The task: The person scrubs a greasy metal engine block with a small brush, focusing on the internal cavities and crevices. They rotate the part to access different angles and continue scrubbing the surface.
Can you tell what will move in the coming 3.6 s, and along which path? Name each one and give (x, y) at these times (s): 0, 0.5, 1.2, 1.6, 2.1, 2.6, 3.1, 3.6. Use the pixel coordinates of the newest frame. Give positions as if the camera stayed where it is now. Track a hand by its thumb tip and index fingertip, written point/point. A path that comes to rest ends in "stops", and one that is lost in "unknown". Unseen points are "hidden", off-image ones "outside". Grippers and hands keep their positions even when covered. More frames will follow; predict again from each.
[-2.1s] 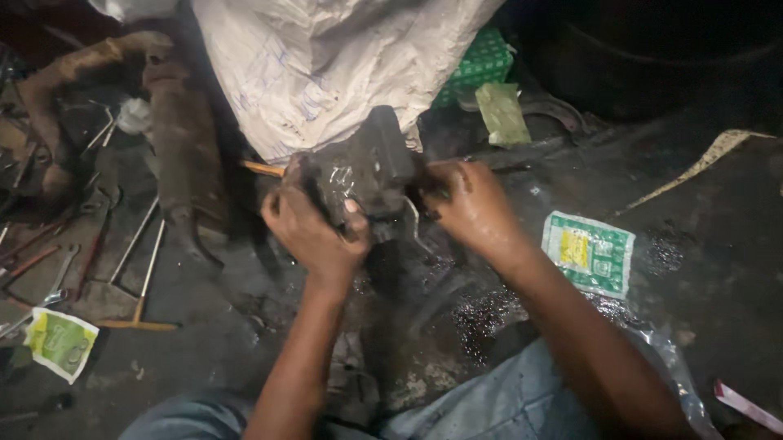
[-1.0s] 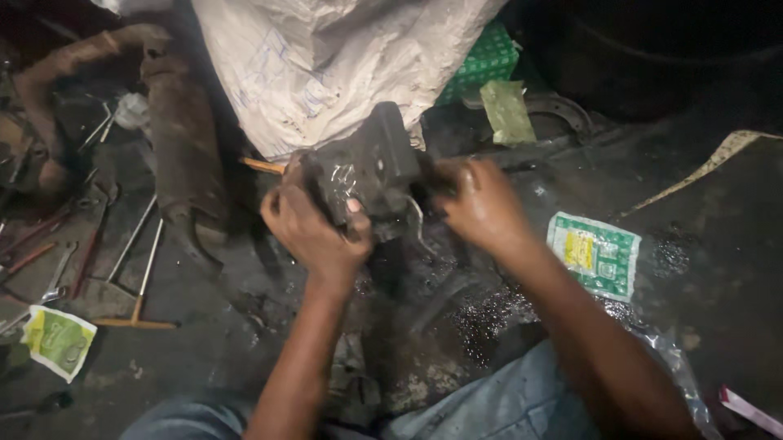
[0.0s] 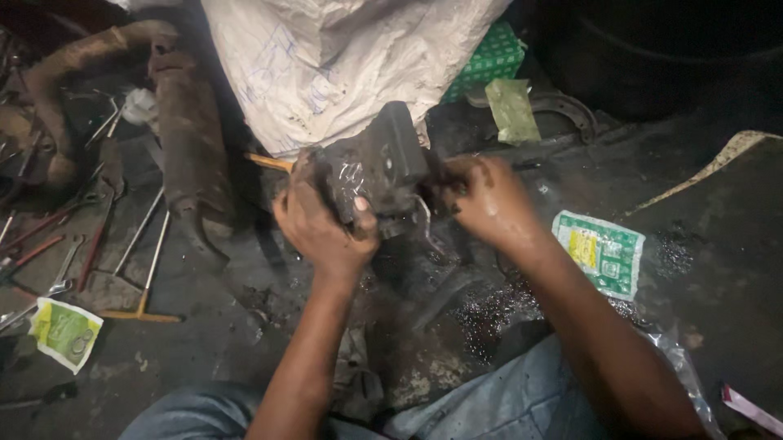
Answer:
small cleaning brush: (438, 178) (442, 174) (440, 170) (442, 173) (444, 180) (493, 153) (454, 177) (444, 170)
right hand: (443, 189)/(437, 174) (444, 188)/(446, 174) (441, 185)/(440, 166) (442, 189)/(446, 177) (439, 199)/(445, 183) (500, 169)/(499, 153) (456, 190)/(450, 165) (454, 184)/(449, 175)

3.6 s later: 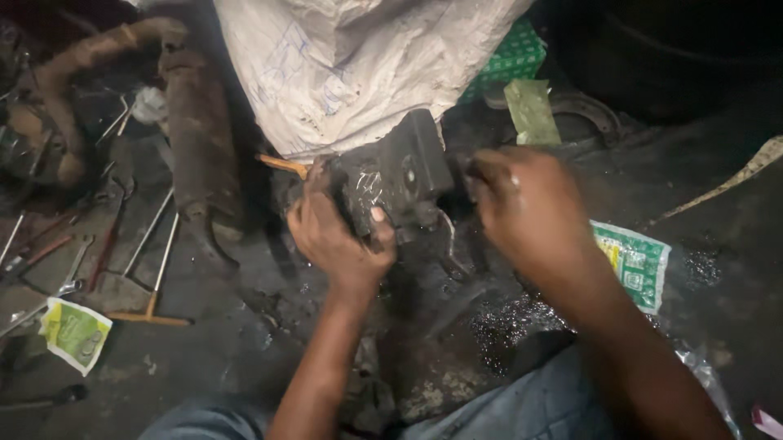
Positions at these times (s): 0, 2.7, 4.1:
greasy metal engine block: (394, 175) (423, 167) (427, 172)
left hand: (377, 203)/(333, 167) (468, 182)/(419, 107) (471, 192)/(426, 89)
right hand: (479, 186)/(474, 176) (457, 166)/(458, 166) (468, 194)/(467, 185)

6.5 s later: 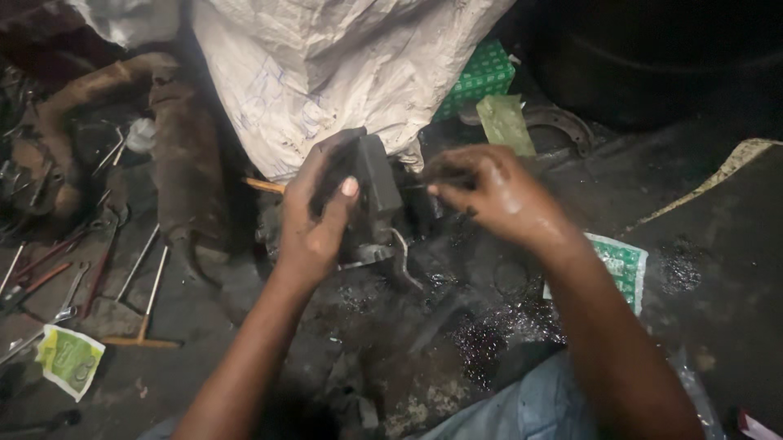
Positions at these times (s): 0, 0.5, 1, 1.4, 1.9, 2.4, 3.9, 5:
small cleaning brush: (428, 185) (424, 202) hidden hidden hidden hidden hidden hidden
left hand: (353, 182)/(353, 137) (357, 189)/(348, 139) (353, 190)/(351, 143) (351, 194)/(351, 142) (357, 208)/(349, 149) (355, 202)/(349, 142) (362, 199)/(353, 129) (374, 193)/(350, 131)
right hand: (433, 190)/(437, 167) (426, 209)/(428, 192) (422, 204)/(419, 183) (416, 206)/(409, 184) (419, 209)/(408, 191) (412, 199)/(405, 188) (423, 199)/(413, 186) (416, 204)/(411, 193)

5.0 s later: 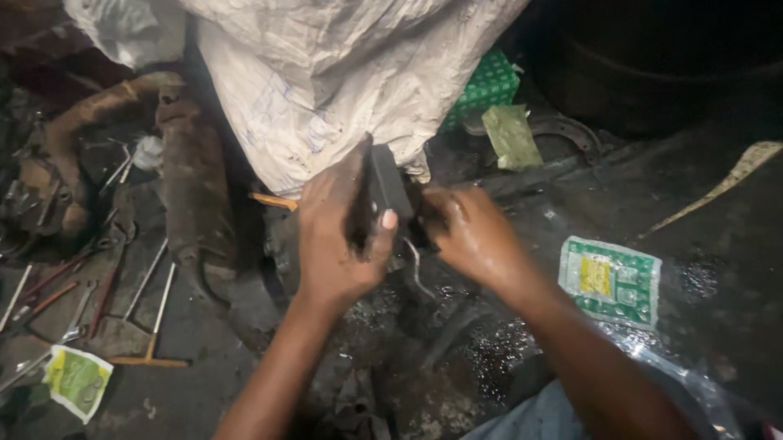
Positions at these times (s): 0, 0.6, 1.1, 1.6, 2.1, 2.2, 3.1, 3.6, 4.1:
small cleaning brush: hidden hidden hidden (559, 76) (518, 122) (507, 125) (549, 117) (576, 187) (571, 220)
left hand: (390, 212)/(362, 148) (399, 216)/(365, 144) (398, 215)/(362, 146) (394, 218)/(363, 153) (385, 211)/(361, 152) (384, 210)/(363, 153) (382, 206)/(363, 144) (381, 203)/(367, 147) (371, 196)/(359, 151)
right hand: (430, 217)/(424, 205) (434, 210)/(421, 183) (437, 213)/(420, 197) (557, 89)/(558, 80) (524, 108)/(510, 77) (515, 123)/(499, 87) (549, 135)/(542, 130) (560, 187)/(569, 181) (447, 203)/(409, 180)

